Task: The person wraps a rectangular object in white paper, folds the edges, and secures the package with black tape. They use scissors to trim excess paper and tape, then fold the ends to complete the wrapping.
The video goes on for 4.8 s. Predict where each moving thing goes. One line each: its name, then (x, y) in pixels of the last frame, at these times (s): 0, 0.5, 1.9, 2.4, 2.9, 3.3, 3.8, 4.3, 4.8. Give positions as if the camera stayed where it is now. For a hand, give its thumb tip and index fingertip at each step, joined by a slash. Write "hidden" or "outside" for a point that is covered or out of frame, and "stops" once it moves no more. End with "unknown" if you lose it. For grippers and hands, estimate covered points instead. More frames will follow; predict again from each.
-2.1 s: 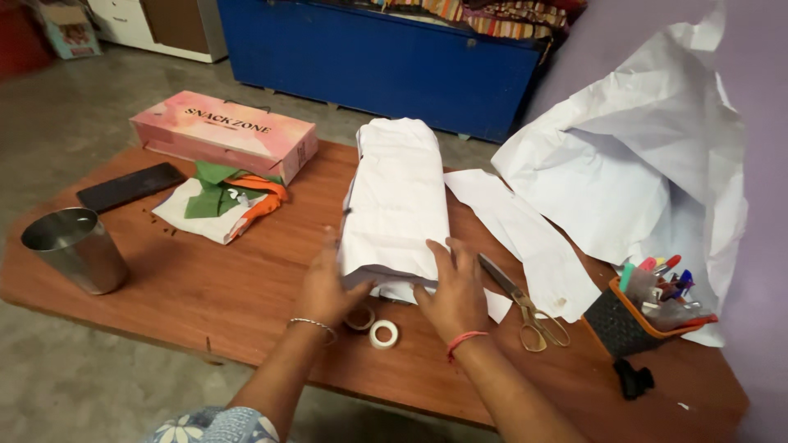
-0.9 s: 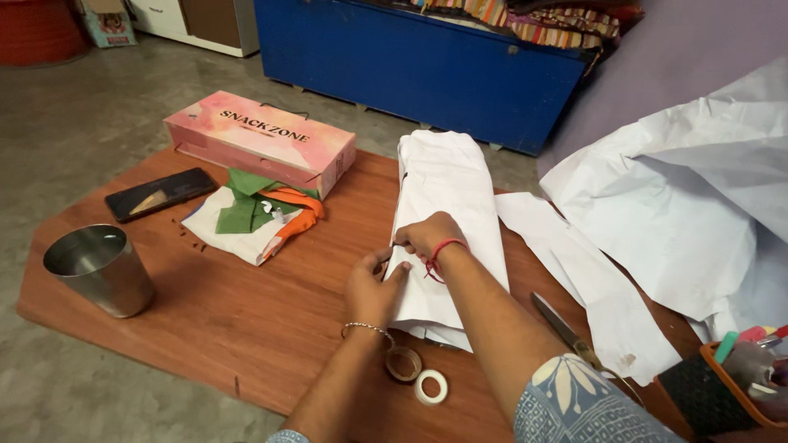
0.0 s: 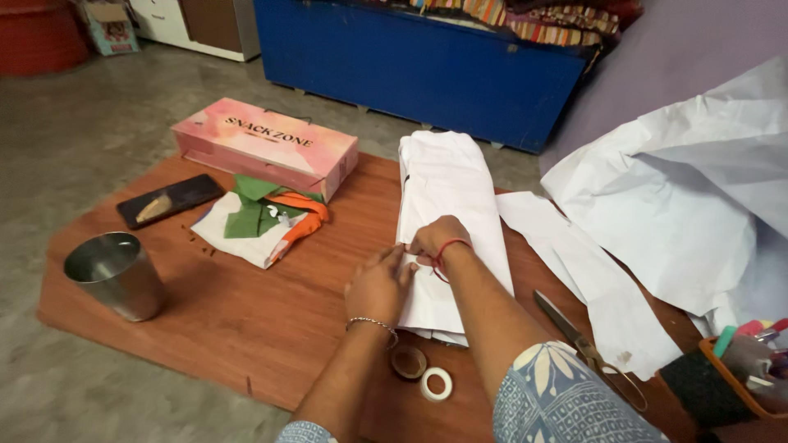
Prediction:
left hand: (411, 269)/(398, 245) (424, 310)/(394, 277) (412, 299)/(393, 246) (421, 305)/(396, 272) (413, 308)/(403, 285) (405, 287)/(397, 271) (408, 286)/(400, 261) (409, 287)/(401, 286) (417, 289)/(408, 266)
right hand: (414, 245)/(420, 247) (429, 347)/(435, 275) (428, 318)/(433, 283) (430, 312)/(435, 282) (413, 306)/(432, 277) (427, 296)/(432, 277) (427, 295)/(428, 289) (428, 300)/(435, 287) (428, 295)/(441, 277)

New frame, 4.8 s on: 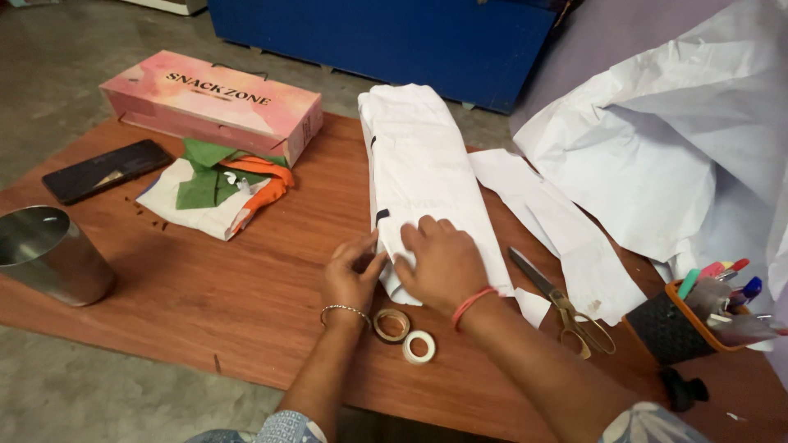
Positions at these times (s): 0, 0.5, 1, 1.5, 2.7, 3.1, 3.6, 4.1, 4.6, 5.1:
white paper-wrapped package: (426, 191) (421, 191) (419, 191) (418, 189) (426, 208) (468, 182) (465, 126) (424, 154) (440, 138) (435, 166)
left hand: (385, 258)/(375, 235) (376, 257)/(375, 246) (381, 256)/(375, 253) (379, 252)/(374, 255) (391, 235)/(368, 231) (409, 146)/(383, 138) (404, 40)/(376, 23) (348, 128)/(333, 114) (377, 48)/(367, 35) (363, 105)/(363, 101)
right hand: (396, 263)/(410, 244) (400, 247)/(404, 240) (390, 258)/(407, 234) (386, 254)/(399, 233) (425, 241)/(451, 210) (484, 123)/(484, 133) outside (507, 106)/(485, 79) (541, 53)/(532, 46) (529, 87)/(513, 94)

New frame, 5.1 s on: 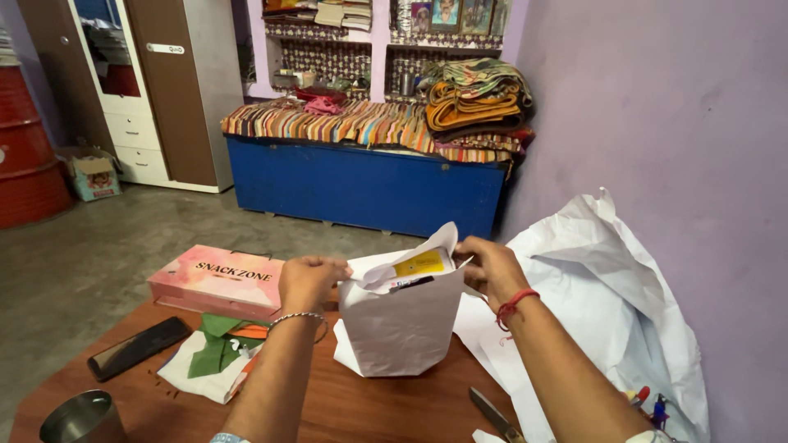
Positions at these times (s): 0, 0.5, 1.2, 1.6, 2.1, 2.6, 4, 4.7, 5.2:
white paper-wrapped package: (401, 310) (397, 310) (406, 310) (417, 325) (415, 335) (424, 342) stops
left hand: (346, 272)/(346, 268) (347, 282)/(344, 268) (365, 281)/(364, 265) (368, 258)/(369, 248) (367, 284)/(382, 269) (368, 284)/(395, 278) (398, 317)/(388, 285) (399, 323)/(391, 297) (399, 288)/(381, 297)
right hand: (461, 249)/(455, 251) (459, 267)/(450, 253) (454, 265)/(450, 261) (459, 243)/(451, 241) (459, 266)/(448, 261) (483, 285)/(467, 275) (473, 285)/(474, 293) (463, 306)/(455, 285) (464, 278)/(450, 286)

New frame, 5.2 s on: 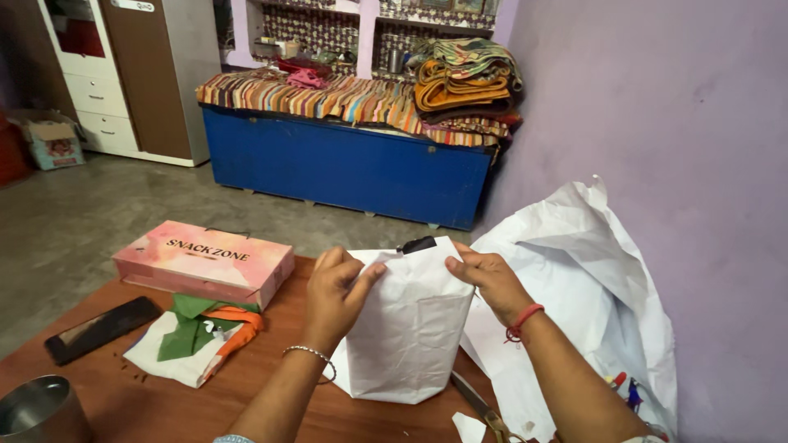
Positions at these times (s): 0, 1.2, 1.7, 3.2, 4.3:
left hand: (385, 271)/(365, 280) (385, 293)/(366, 288) (378, 320)/(368, 295) (395, 270)/(374, 274) (387, 310)/(368, 291)
right hand: (450, 262)/(436, 269) (462, 292)/(453, 261) (487, 269)/(452, 262) (451, 264)/(449, 274) (464, 302)/(473, 286)

